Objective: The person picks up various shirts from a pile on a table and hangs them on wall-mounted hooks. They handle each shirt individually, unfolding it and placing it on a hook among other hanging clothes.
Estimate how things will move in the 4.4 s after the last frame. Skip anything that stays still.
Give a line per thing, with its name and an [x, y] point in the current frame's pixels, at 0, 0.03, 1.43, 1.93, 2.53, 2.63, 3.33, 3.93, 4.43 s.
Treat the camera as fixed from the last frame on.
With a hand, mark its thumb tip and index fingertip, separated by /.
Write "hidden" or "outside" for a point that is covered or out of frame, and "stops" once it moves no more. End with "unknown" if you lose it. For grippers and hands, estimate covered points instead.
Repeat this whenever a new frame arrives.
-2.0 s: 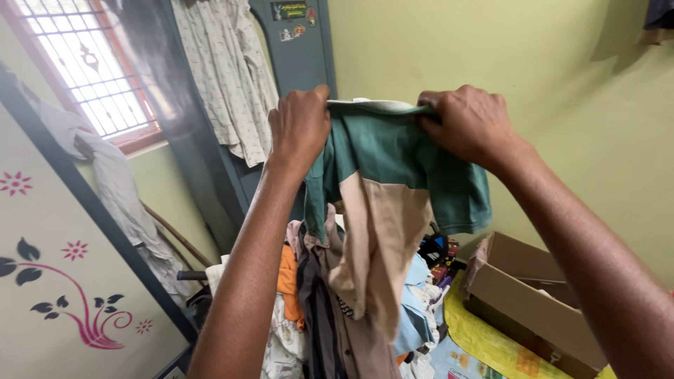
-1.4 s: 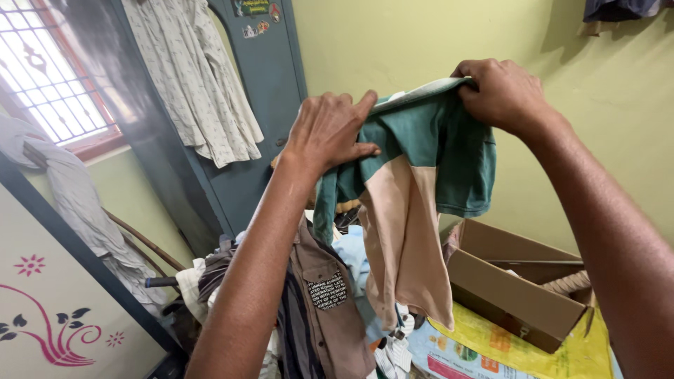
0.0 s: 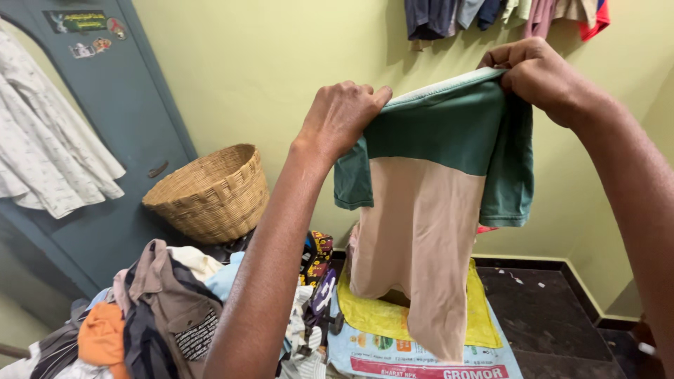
green and beige t-shirt: [427, 189] [427, 188] [452, 87] [467, 64] [477, 35] [477, 37] [461, 18] [450, 9] outside
left hand: [353, 105]/[370, 102] [355, 103]/[373, 100] [426, 30]/[424, 16] outside outside outside outside outside outside
right hand: [511, 92]/[482, 85] [515, 90]/[484, 84] [487, 4]/[502, 2] outside outside outside outside outside outside

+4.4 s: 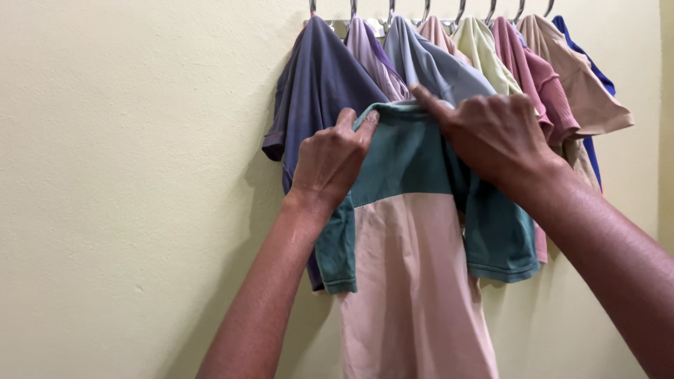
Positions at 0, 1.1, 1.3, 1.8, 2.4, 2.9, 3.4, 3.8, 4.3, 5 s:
green and beige t-shirt: [413, 226] [405, 154] [399, 141] [379, 126] [370, 127] [370, 124] [368, 115] [367, 117] [372, 126] [375, 137]
left hand: [357, 129]/[370, 110] [396, 71]/[393, 63] [387, 52]/[385, 41] [352, 34]/[351, 27] [346, 35]/[345, 25] [347, 28]/[344, 22] [351, 32]/[348, 39] [353, 39]/[349, 49] [359, 46]/[350, 57] [362, 74]/[350, 67]
right hand: [451, 112]/[422, 85] [439, 73]/[431, 63] [432, 62]/[426, 50] [400, 43]/[392, 28] [393, 55]/[381, 32] [388, 56]/[378, 27] [381, 59]/[375, 36] [377, 64]/[374, 44] [375, 74]/[376, 55] [377, 78]/[379, 68]

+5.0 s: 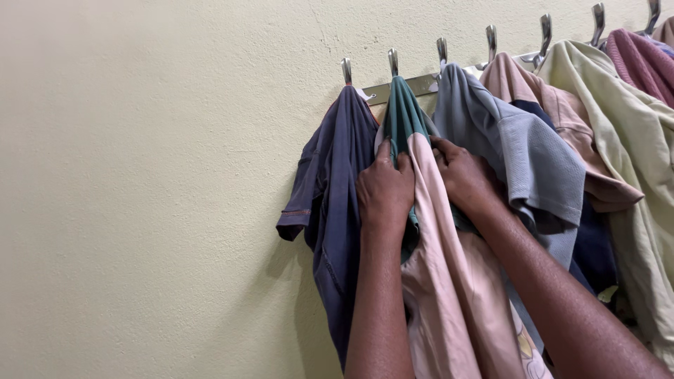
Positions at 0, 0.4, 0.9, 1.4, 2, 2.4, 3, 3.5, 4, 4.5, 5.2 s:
green and beige t-shirt: [437, 232] [443, 245] [452, 270] [457, 281] [456, 268] [463, 276] [469, 275] [473, 275] [474, 229] stops
left hand: [402, 152]/[388, 145] [405, 165]/[390, 152] [414, 195]/[403, 158] [419, 213]/[429, 182] [388, 240]/[402, 209] [389, 246]/[402, 218] [393, 259]/[411, 236] [386, 240]/[402, 216] [383, 237]/[391, 197] [442, 235]/[449, 191] [598, 235]/[612, 185]
right hand: [428, 152]/[429, 138] [436, 146]/[433, 146] [422, 195]/[443, 152] [440, 195]/[443, 166] [473, 228]/[463, 178] [482, 239]/[472, 188] [495, 221]/[484, 178] [492, 197]/[492, 169] [523, 184]/[526, 152] [628, 166]/[618, 131] unknown

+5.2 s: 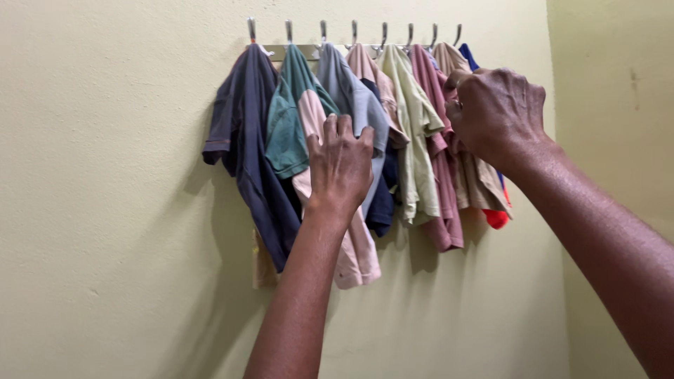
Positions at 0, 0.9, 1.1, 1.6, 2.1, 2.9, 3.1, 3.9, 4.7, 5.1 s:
left hand: [357, 150]/[363, 135] outside outside unknown
right hand: [458, 106]/[452, 90] outside outside unknown

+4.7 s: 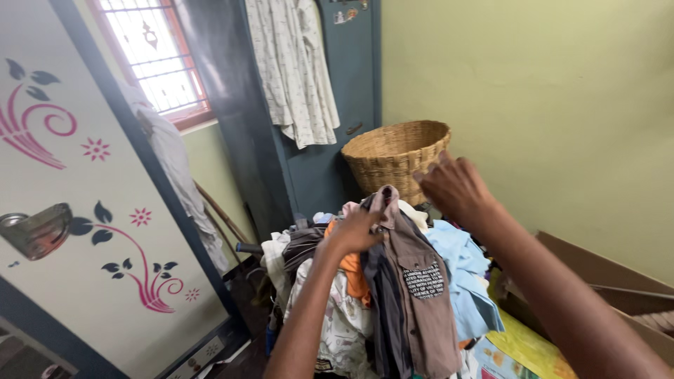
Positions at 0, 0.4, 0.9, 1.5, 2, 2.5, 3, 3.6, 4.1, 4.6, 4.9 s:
brown and dark striped shirts: [411, 290] [411, 290] [411, 290] [411, 290] [411, 290] [407, 249] [387, 261] [369, 275] [401, 255] [402, 247] [401, 247]
orange shirt: [353, 272] [353, 272] [353, 272] [353, 272] [353, 272] [353, 272] [353, 272] [353, 272] [350, 205] [355, 176] [365, 177]
left hand: [386, 240]/[385, 219] [368, 250]/[361, 231] [371, 243]/[349, 231] [367, 239]/[352, 231] [366, 239]/[352, 233] [363, 240]/[350, 236] [368, 235]/[359, 236] [346, 267]/[347, 264] [393, 262]/[385, 238] [394, 251]/[381, 223] [387, 256]/[379, 239]
right hand: [429, 180]/[429, 176] [388, 206]/[386, 201] [375, 239]/[368, 228] [386, 218]/[400, 198] [389, 217]/[405, 199] [389, 218]/[406, 196] [359, 256]/[351, 226] [386, 198]/[405, 170] [362, 229]/[377, 204] [379, 222]/[386, 197] [388, 221]/[402, 207]

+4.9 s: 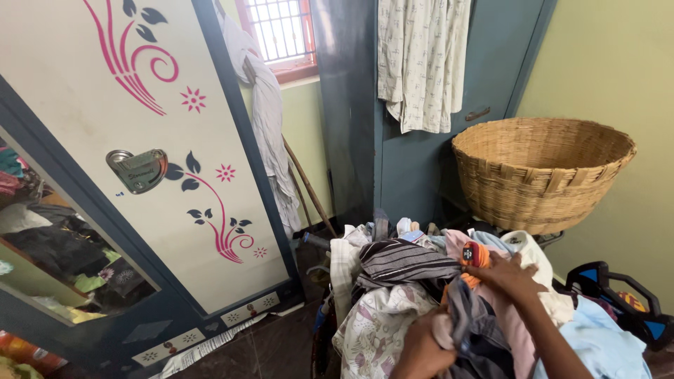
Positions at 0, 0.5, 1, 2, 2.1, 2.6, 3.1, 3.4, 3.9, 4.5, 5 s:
brown and dark striped shirts: [476, 332] [419, 269] [361, 285] [357, 291] stops
orange shirt: [474, 263] outside stops
pink shirt: [511, 321] [511, 321] [511, 321] [481, 282] [490, 280] [474, 293] [489, 330] [497, 369] [457, 376] [334, 326] [290, 322]
light blue shirt: [600, 345] [600, 345] [600, 345] [600, 345] [600, 345] [600, 345] [600, 345] [600, 345] [600, 345] outside [445, 343]
left hand: [453, 349]/[447, 312] [413, 196]/[402, 175] [417, 276]/[410, 255] [432, 259]/[437, 254] [429, 266]/[432, 255] [432, 271]/[433, 258] [450, 306]/[453, 298] [466, 306]/[446, 290] [364, 265]/[369, 260] [252, 226]/[256, 212] [222, 228]/[232, 218]
right hand: [463, 270]/[487, 251] [469, 266]/[496, 258] [490, 265]/[492, 260] [505, 263]/[508, 265] [527, 270]/[525, 273] [482, 274]/[482, 277] [505, 268]/[488, 266] [479, 273]/[477, 271] [539, 302]/[563, 291] [580, 315]/[617, 294] [436, 270]/[467, 216]

